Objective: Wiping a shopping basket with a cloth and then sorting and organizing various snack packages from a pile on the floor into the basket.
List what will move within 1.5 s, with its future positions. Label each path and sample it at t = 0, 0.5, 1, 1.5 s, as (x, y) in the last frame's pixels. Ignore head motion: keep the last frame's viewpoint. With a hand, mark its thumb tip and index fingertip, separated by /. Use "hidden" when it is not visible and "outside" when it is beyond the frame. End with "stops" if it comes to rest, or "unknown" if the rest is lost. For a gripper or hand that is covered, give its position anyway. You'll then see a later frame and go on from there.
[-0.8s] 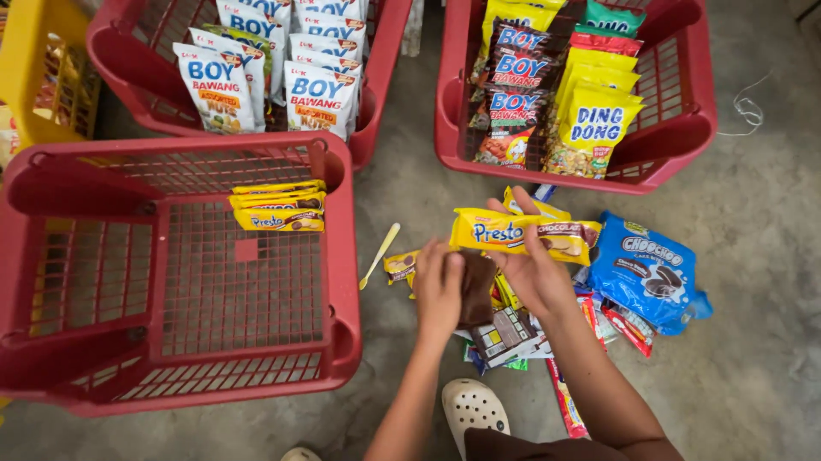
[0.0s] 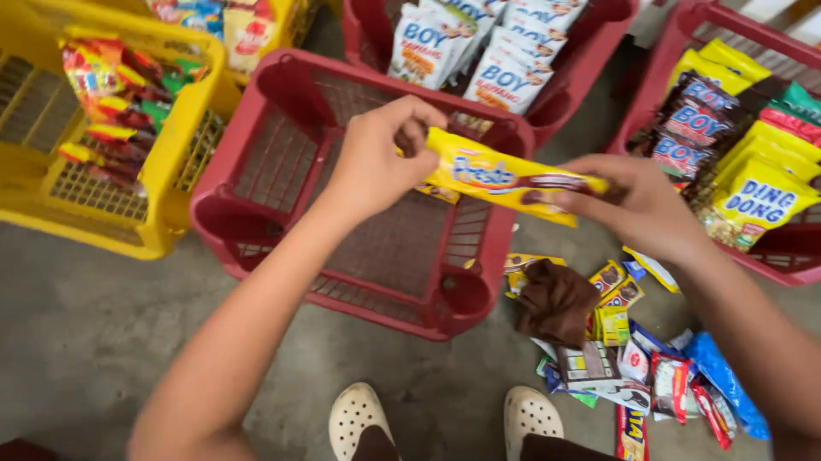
yellow Presto chocolate biscuit pack: (513, 178) (413, 174) (422, 180) (421, 181)
left hand: (426, 159)/(434, 136) (375, 154)/(379, 149) (388, 164)/(391, 156) (394, 173)/(389, 150)
right hand: (560, 206)/(552, 183) (453, 180)/(451, 173) (463, 177)/(463, 176) (465, 174)/(465, 174)

